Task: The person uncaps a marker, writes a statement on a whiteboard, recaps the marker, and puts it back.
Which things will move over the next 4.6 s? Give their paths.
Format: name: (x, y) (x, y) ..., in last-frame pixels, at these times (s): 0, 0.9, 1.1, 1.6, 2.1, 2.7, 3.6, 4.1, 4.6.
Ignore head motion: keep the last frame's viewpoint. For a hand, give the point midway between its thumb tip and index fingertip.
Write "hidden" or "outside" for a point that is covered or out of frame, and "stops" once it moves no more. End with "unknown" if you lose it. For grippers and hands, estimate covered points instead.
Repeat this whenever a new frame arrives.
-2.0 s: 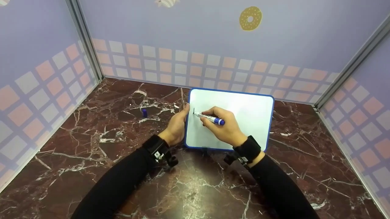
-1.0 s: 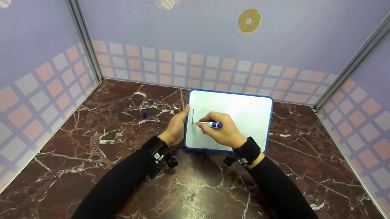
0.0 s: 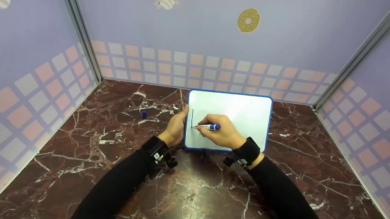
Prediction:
blue and white marker: (207, 127) (209, 122) (209, 121) (209, 121) (211, 121) (213, 120) (214, 119) (217, 116) (216, 115)
right hand: (196, 126) (199, 119) (199, 119) (199, 118) (201, 118) (203, 117) (204, 117) (206, 113) (206, 112)

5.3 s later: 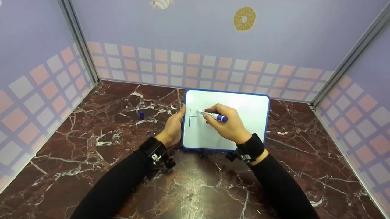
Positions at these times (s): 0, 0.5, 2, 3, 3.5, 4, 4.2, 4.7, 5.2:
blue and white marker: (213, 116) (212, 118) (211, 123) (213, 121) (216, 118) (214, 119) (214, 119) (217, 118) (220, 117)
right hand: (202, 113) (202, 116) (199, 123) (202, 120) (204, 117) (204, 118) (205, 118) (207, 117) (209, 116)

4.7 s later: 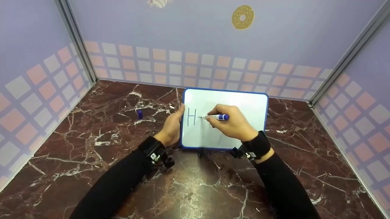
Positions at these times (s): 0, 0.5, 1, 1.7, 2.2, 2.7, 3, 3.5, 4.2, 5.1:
blue and white marker: (216, 117) (219, 115) (218, 115) (214, 116) (213, 118) (214, 119) (215, 119) (217, 118) (218, 118) (226, 115)
right hand: (205, 116) (208, 115) (207, 114) (203, 115) (202, 117) (203, 120) (204, 120) (206, 119) (207, 118) (215, 113)

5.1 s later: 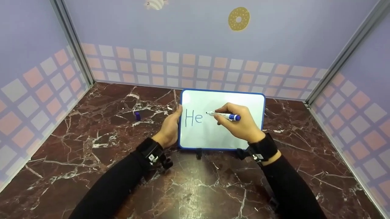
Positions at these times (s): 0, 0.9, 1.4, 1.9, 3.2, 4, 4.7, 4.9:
right hand: (213, 114) (211, 114) (210, 114) (210, 116) (209, 122) (209, 123) (215, 114) (215, 114)

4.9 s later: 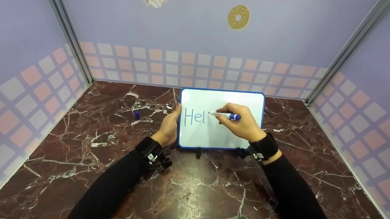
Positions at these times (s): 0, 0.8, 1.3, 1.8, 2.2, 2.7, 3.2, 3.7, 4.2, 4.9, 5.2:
right hand: (214, 113) (213, 113) (213, 114) (213, 116) (211, 119) (212, 121) (212, 121) (215, 118) (219, 115) (217, 117) (216, 117)

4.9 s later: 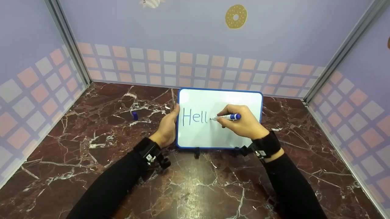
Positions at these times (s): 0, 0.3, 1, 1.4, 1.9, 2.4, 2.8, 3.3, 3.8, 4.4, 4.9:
blue and white marker: (226, 117) (225, 117) (228, 115) (229, 115) (227, 116) (226, 117) (228, 115) (230, 112) (233, 114) (236, 117) (235, 118)
right hand: (215, 117) (214, 117) (216, 114) (218, 114) (216, 116) (214, 116) (216, 114) (219, 111) (221, 113) (224, 115) (224, 115)

